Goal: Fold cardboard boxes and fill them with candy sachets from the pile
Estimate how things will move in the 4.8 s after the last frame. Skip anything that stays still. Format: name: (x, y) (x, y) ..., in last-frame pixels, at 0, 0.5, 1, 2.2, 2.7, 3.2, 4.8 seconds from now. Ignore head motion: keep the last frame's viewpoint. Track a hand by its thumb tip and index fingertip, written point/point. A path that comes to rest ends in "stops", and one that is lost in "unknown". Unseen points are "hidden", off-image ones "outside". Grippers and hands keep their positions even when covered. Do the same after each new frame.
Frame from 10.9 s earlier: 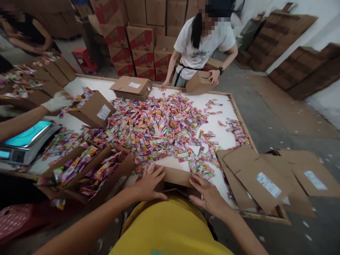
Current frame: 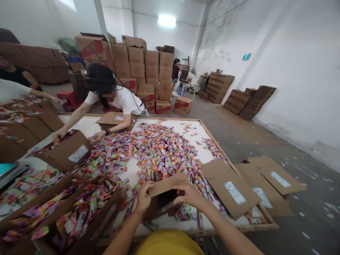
brown cardboard box with label: (166, 195) (166, 190) (172, 198) hidden hidden (145, 180) (148, 171)
bunch of colorful candy sachets: hidden hidden hidden (163, 156) (156, 162) (145, 173) (149, 170)
left hand: (149, 191)/(153, 187) (166, 196)/(159, 185) (168, 203)/(173, 194) unknown
right hand: (173, 206)/(171, 185) (170, 193)/(171, 197) (174, 190)/(173, 190) (164, 149)/(163, 146) unknown

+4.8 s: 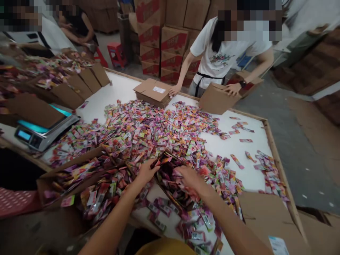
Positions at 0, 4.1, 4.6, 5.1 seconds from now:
brown cardboard box with label: (173, 181) (120, 197) stops
brown cardboard box with label: (268, 225) outside (242, 236) (203, 206)
bunch of colorful candy sachets: (174, 181) (117, 193) stops
left hand: (158, 165)/(159, 159) (204, 189)/(195, 180) (206, 229)/(205, 220) (209, 243)/(198, 219)
right hand: (181, 177)/(175, 172) outside unknown

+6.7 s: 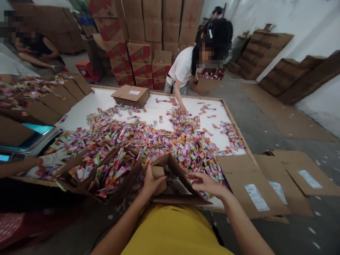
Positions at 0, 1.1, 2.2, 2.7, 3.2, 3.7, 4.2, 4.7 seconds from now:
brown cardboard box with label: (175, 182) (175, 182) hidden (173, 161) (173, 168) (170, 161) (164, 175) (172, 173)
bunch of colorful candy sachets: hidden hidden (199, 158) (185, 147) (173, 148) (167, 155) (162, 175) (169, 173)
handful of colorful candy sachets: hidden hidden hidden hidden hidden (199, 141) (199, 151) (183, 147)
right hand: (193, 186)/(187, 176) (191, 193)/(189, 174) (219, 137)/(221, 142) (180, 136)/(179, 137) (180, 151)/(175, 145) (181, 157)/(178, 149) (198, 156)/(214, 160) (190, 147)/(189, 143)

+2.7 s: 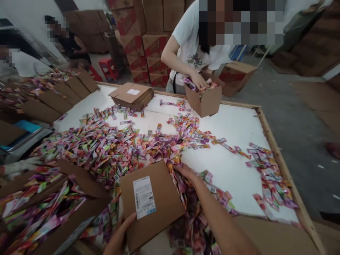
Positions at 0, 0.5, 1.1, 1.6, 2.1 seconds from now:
brown cardboard box with label: (151, 204) (148, 219) (107, 250) (121, 241) outside
bunch of colorful candy sachets: (180, 181) (151, 189) (129, 209) (129, 225) (134, 233)
handful of colorful candy sachets: hidden hidden (172, 236) (199, 195) (172, 185)
left hand: (134, 215)/(134, 210) (137, 237)/(142, 221) (116, 219)/(125, 204) (100, 236)/(110, 234) (109, 234)/(112, 229)
right hand: (171, 165)/(173, 163) (144, 217)/(144, 197) outside/(120, 236) (196, 204)/(224, 219) (183, 188)/(184, 177)

